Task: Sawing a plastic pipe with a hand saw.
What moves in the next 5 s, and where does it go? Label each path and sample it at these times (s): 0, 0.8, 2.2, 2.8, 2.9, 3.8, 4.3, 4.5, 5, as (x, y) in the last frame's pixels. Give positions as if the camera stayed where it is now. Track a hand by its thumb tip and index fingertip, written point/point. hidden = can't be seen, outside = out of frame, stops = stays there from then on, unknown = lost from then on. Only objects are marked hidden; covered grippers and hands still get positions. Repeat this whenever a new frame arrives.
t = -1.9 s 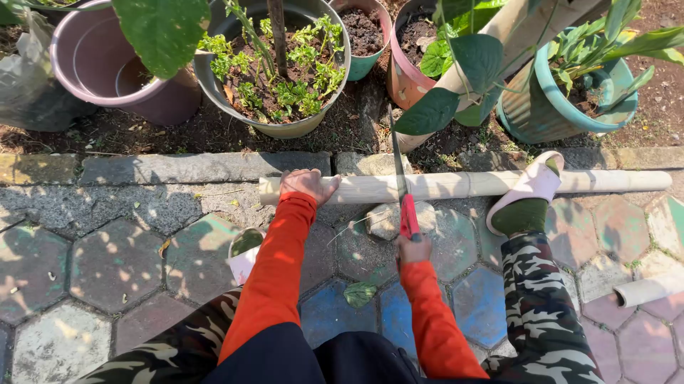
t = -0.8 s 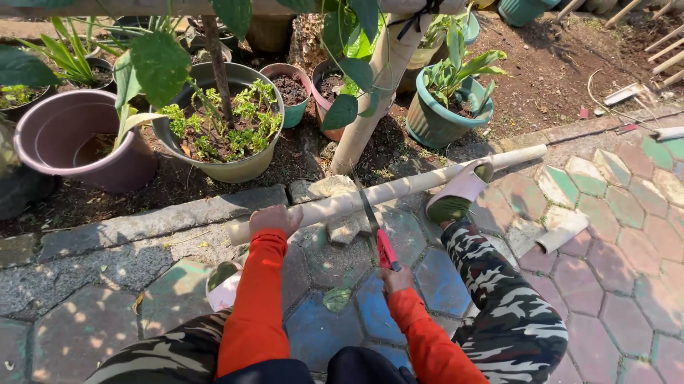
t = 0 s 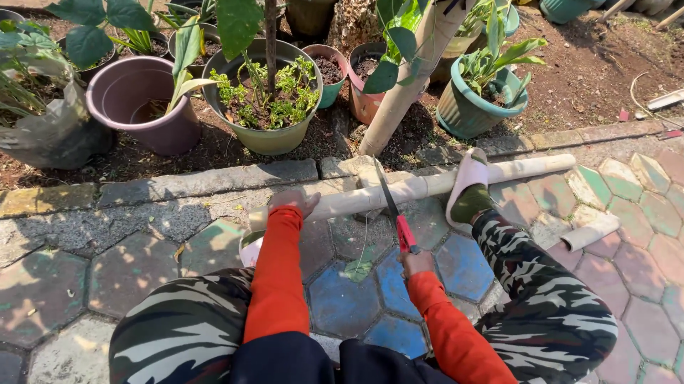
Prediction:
hand saw with red handle: (397, 214) (375, 212) hidden hidden hidden (362, 221) (370, 215) (381, 218) (377, 226)
long cream plastic pipe: (417, 188) (426, 188) (360, 208) (346, 211) (345, 210) (388, 200) (417, 192) stops
left hand: (319, 196)/(298, 208) (319, 197)/(301, 214) (276, 216)/(259, 211) (277, 216)/(260, 213) (277, 217)/(261, 213) (288, 211)/(264, 208) (298, 204)/(279, 221) (298, 204)/(280, 229) (291, 218)/(284, 221)
right hand: (400, 256)/(404, 259) (381, 255)/(387, 261) unknown

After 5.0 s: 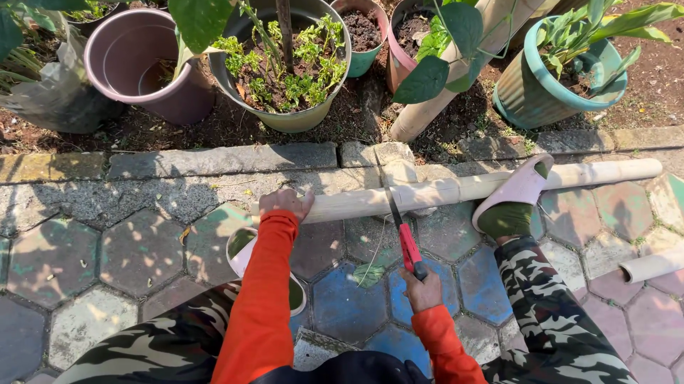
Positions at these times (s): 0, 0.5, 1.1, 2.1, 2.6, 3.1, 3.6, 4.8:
hand saw with red handle: (400, 222) (396, 216) (403, 221) (398, 212) (400, 215) (404, 217) (404, 227) (390, 195)
left hand: (305, 201)/(299, 202) (311, 197)/(292, 215) (313, 194)/(291, 217) (316, 206)/(299, 219) (316, 210)/(302, 220) (314, 204)/(297, 220) (316, 202)/(298, 222) (311, 202)/(301, 194)
right hand: (403, 271)/(406, 275) (404, 265)/(414, 276) (411, 269)/(414, 273) (403, 261)/(409, 263) (405, 262)/(411, 265) (409, 266)/(413, 268) (407, 276)/(411, 278) (394, 241)/(401, 242)

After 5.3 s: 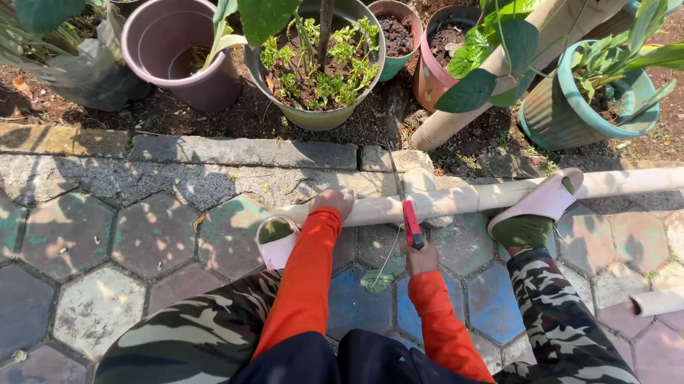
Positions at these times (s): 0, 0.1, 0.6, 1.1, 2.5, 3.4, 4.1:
hand saw with red handle: (406, 199) (408, 204) (414, 228) (414, 246) (412, 202) (407, 211) (396, 216)
long cream plastic pipe: (478, 197) (478, 198) (481, 196) (481, 198) (494, 172) (473, 198) (464, 203)
left hand: (347, 193)/(341, 197) (362, 193)/(347, 200) (363, 191)/(353, 198) (365, 186)/(349, 204) (362, 184)/(363, 172) (360, 204)/(356, 167) (363, 172)/(345, 180)
right hand: (402, 249)/(409, 252) (404, 249)/(413, 250) (414, 275)/(422, 277) (415, 292)/(421, 295) (413, 253)/(424, 248) (402, 257)/(408, 256) (385, 262)/(390, 266)

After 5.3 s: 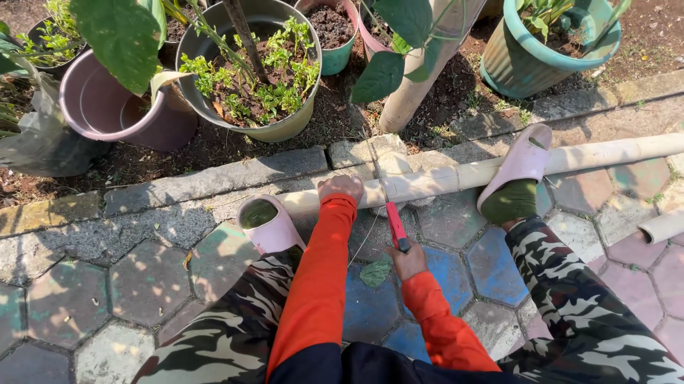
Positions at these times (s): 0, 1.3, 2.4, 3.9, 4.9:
hand saw with red handle: (389, 201) (384, 174) (397, 194) (398, 190) (394, 186)
left hand: (353, 172)/(347, 188) (353, 171)/(350, 180) (358, 172)/(356, 180) stops
right hand: (391, 244)/(397, 248) (386, 221)/(395, 221) (399, 243)/(405, 248) (405, 241)/(414, 239) (396, 233)/(406, 235)

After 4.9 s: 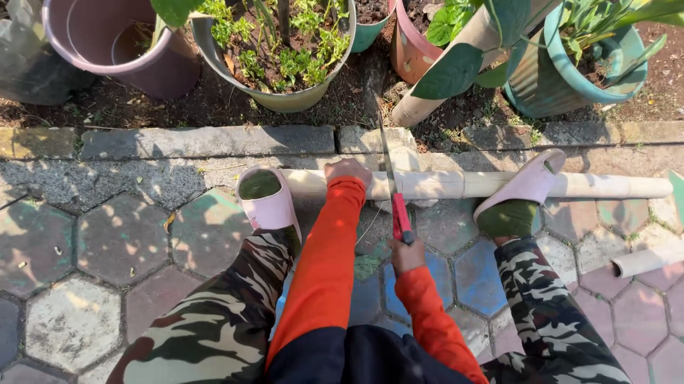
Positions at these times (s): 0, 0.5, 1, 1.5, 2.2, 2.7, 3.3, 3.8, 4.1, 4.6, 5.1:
hand saw with red handle: (395, 193) (394, 177) (392, 174) (398, 201) (395, 183) (397, 186) (404, 213) (411, 208) (402, 202) (402, 197) (394, 187)
long cream plastic pipe: (464, 185) (466, 191) (463, 185) (466, 201) (465, 187) (467, 187) (466, 189) (469, 185) (468, 180) stops
left hand: (362, 172)/(358, 179) (364, 170)/(358, 178) (363, 174)/(356, 181) (361, 172)/(356, 180) (364, 166)/(357, 174) (365, 169)/(359, 175) (363, 171)/(358, 177) (364, 166)/(358, 177) (365, 168)/(361, 172) (349, 150)/(339, 153) (343, 150)/(331, 158)
right hand: (388, 242)/(398, 245) (390, 227)/(398, 230) (391, 221)/(403, 227) (395, 252)/(403, 250) (390, 233)/(400, 237) (395, 241)/(399, 244) (403, 264)/(415, 271) (414, 259)/(423, 264) (401, 257)/(410, 261) (397, 244)/(405, 251) (389, 237)/(400, 246)

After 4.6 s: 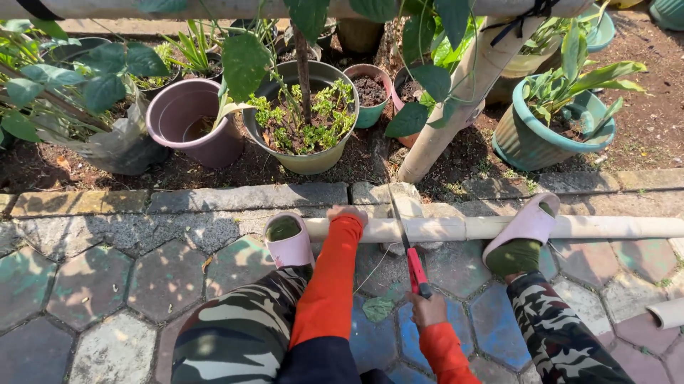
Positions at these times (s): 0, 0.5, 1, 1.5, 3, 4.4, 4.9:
hand saw with red handle: (408, 246) (401, 238) (399, 246) (394, 248) (389, 256) (388, 256) (386, 241)
long cream plastic pipe: (468, 228) (465, 226) (465, 226) (463, 228) (460, 231) (459, 231) (450, 230)
left hand: (360, 207)/(351, 212) (355, 208)/(345, 215) (354, 208)/(343, 217) (349, 210)/(338, 222) (346, 212)/(333, 221) (346, 212)/(331, 223) (348, 219)/(336, 218)
right hand: (407, 292)/(416, 298) (400, 285)/(410, 294) (390, 286)/(395, 293) (386, 285)/(390, 295) (381, 291)/(387, 290) (380, 291)/(386, 289) (379, 279)/(385, 281)

